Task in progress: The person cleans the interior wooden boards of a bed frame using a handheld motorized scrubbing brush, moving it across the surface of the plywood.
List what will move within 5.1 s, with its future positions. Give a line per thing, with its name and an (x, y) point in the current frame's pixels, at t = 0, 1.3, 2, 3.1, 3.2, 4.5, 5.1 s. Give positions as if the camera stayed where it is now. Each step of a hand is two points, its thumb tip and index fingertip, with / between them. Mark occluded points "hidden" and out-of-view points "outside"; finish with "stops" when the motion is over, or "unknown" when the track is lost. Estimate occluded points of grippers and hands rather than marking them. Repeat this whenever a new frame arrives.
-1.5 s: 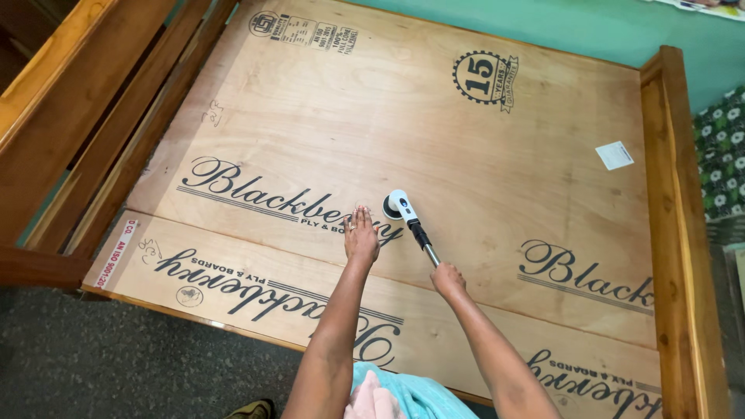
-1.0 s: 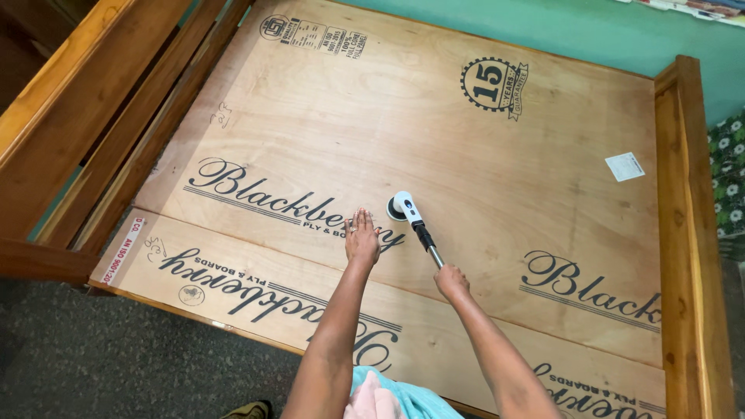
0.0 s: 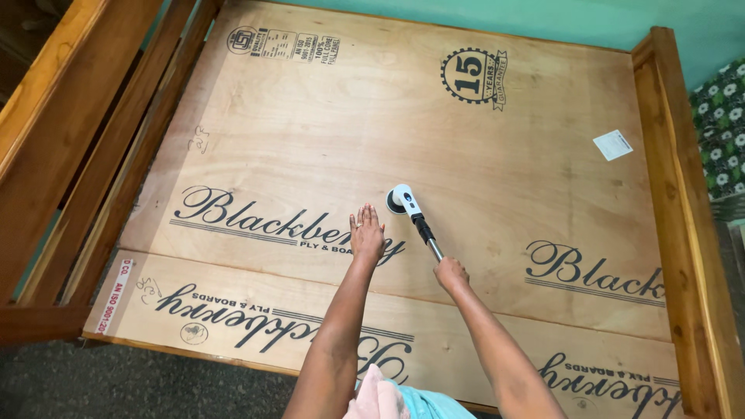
white electric scrubbing brush with metal handle: (418, 220) (430, 209) (430, 207) (445, 218) (445, 220) (453, 245) (462, 252)
left hand: (382, 225)/(370, 206) (395, 229)/(385, 210) (401, 231)/(392, 213) (408, 232)/(400, 212) (408, 232)/(401, 212) (426, 250)/(418, 228) (434, 255)/(427, 233)
right hand: (438, 267)/(446, 265) (446, 255)/(455, 253) (444, 251)/(453, 251) (456, 264)/(464, 264) (457, 266)/(464, 266) (465, 294)/(473, 292) (473, 301)/(481, 299)

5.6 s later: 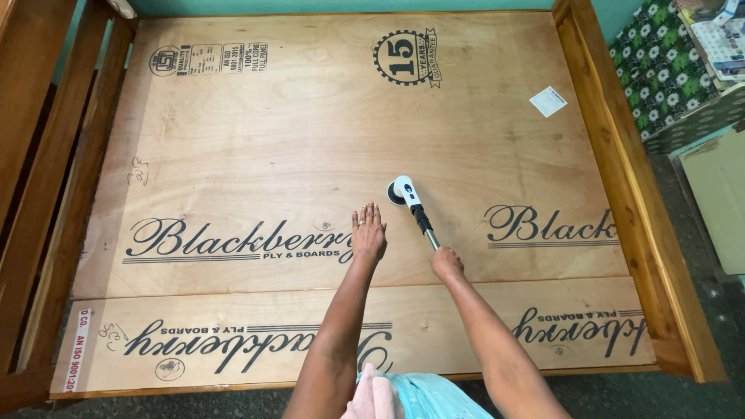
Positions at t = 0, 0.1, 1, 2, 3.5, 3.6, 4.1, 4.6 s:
white electric scrubbing brush with metal handle: (417, 211) (415, 207) (418, 196) (426, 187) (433, 220) (432, 221) (428, 227) (420, 229)
left hand: (385, 222)/(374, 203) (382, 222)/(372, 203) (378, 223)/(368, 205) (375, 226)/(365, 208) (391, 234)/(381, 213) stops
right hand: (436, 253)/(444, 251) (435, 250)/(441, 249) (435, 240)/(443, 240) (441, 232)/(449, 232) (449, 266)/(456, 264) (448, 267)/(455, 265) (447, 272)/(453, 269) (444, 271)/(450, 268)

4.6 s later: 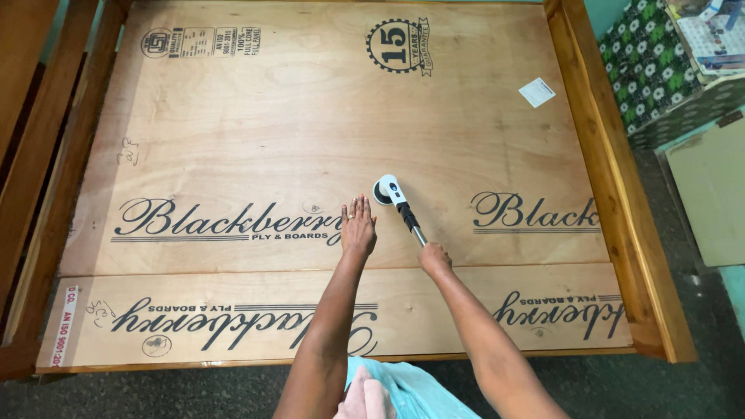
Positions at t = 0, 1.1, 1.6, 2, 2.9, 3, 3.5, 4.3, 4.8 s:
white electric scrubbing brush with metal handle: (403, 208) (419, 217) (427, 221) (426, 225) (415, 236) (413, 236) (409, 239) (408, 242) (407, 248)
left hand: (374, 216)/(365, 196) (389, 222)/(381, 201) (392, 227)/(385, 206) (392, 228)/(386, 206) (390, 235)/(385, 212) (389, 235)/(385, 213) (386, 238)/(381, 216) (384, 244)/(378, 222) (387, 250)/(379, 228)
right hand: (424, 249)/(431, 247) (438, 262)/(447, 263) (443, 271)/(449, 271) (442, 274)/(448, 274) (432, 287)/(439, 287) (430, 287)/(437, 288) (426, 290)/(434, 290) (429, 293)/(436, 293) (433, 299)/(441, 296)

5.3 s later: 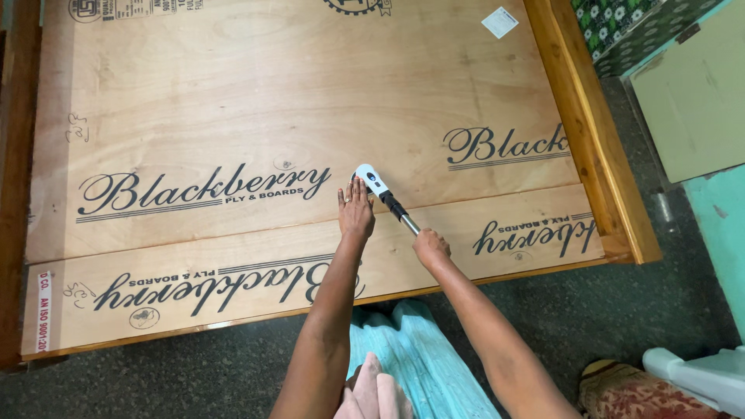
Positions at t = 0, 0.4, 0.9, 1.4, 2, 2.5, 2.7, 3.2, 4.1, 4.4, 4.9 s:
white electric scrubbing brush with metal handle: (388, 198) (385, 201) (378, 206) (368, 218) (376, 231) (388, 238) (391, 240) (396, 238) (414, 236) (418, 237) (414, 242)
left hand: (371, 199)/(360, 178) (371, 202)/(359, 182) (359, 210)/(345, 192) (348, 221)/(334, 203) (342, 234)/(328, 215) (354, 244)/(342, 224) (357, 247)/(346, 226) (365, 246)/(352, 225) (373, 245)/(361, 225) stops
right hand: (422, 239)/(427, 237) (421, 241)/(426, 239) (418, 242)/(421, 240) (410, 253)/(413, 251) (416, 268)/(421, 266) (424, 282)/(430, 280) (428, 284)/(434, 281) (432, 282)/(440, 278) (450, 279)/(457, 276) (454, 281)/(460, 278) (453, 283)/(460, 282)

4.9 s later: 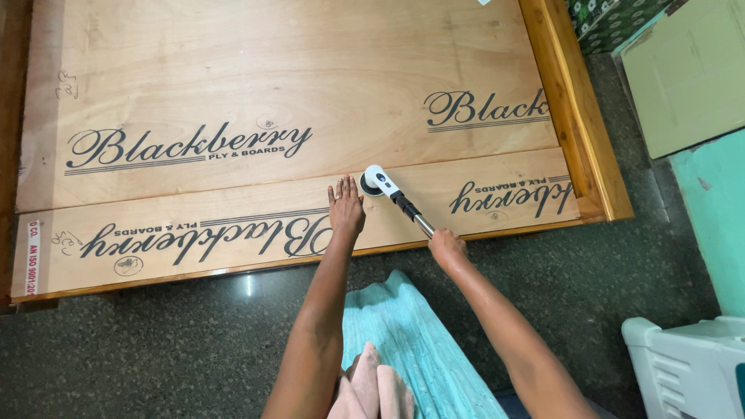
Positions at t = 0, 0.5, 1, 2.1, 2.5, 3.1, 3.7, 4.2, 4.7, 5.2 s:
white electric scrubbing brush with metal handle: (398, 198) (401, 205) (404, 207) (408, 223) (406, 233) (413, 234) (426, 239) (433, 241) (449, 243) (447, 235)
left hand: (361, 196)/(350, 176) (363, 199)/(352, 179) (366, 204)/(356, 184) (367, 208)/(359, 188) (370, 211)/(360, 191) (384, 210)/(375, 189) (392, 210)/(383, 190) (397, 212)/(389, 191) (405, 211)/(398, 190) (406, 210)/(397, 188)
right hand: (434, 238)/(441, 237) (435, 250)/(446, 245) (440, 251)/(450, 249) (439, 272)/(452, 269) (439, 282)/(452, 279) (447, 283)/(460, 282) (460, 291)/(472, 289) (467, 296)/(479, 295) (481, 297)/(494, 296) (479, 288)/(490, 288)

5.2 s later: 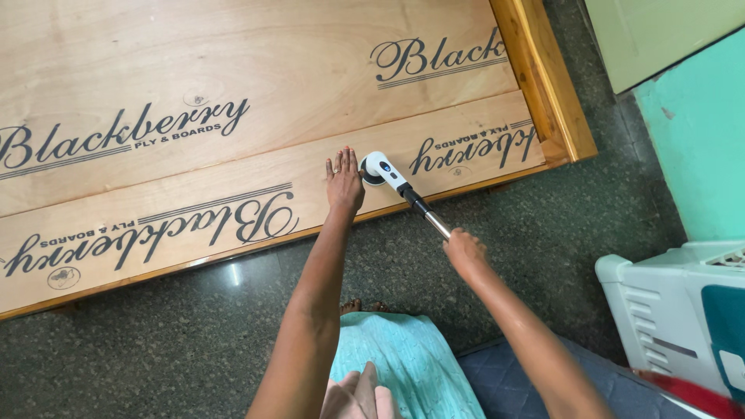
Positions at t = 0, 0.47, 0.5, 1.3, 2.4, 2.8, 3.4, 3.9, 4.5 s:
white electric scrubbing brush with metal handle: (407, 192) (404, 176) (404, 175) (412, 155) (438, 148) (438, 153) (441, 163) (445, 169) (444, 174)
left hand: (361, 171)/(350, 149) (359, 168)/(347, 147) (359, 168)/(347, 147) (363, 163)/(352, 142) (376, 158)/(366, 137) (378, 159)/(367, 137) (380, 163)/(371, 141) stops
right hand: (445, 243)/(457, 241) (438, 226)/(450, 224) (438, 225)/(450, 223) (440, 203)/(453, 203) (462, 199)/(473, 200) (462, 203)/(474, 204) (465, 214)/(478, 215) (469, 223)/(481, 225) (469, 229)/(483, 229)

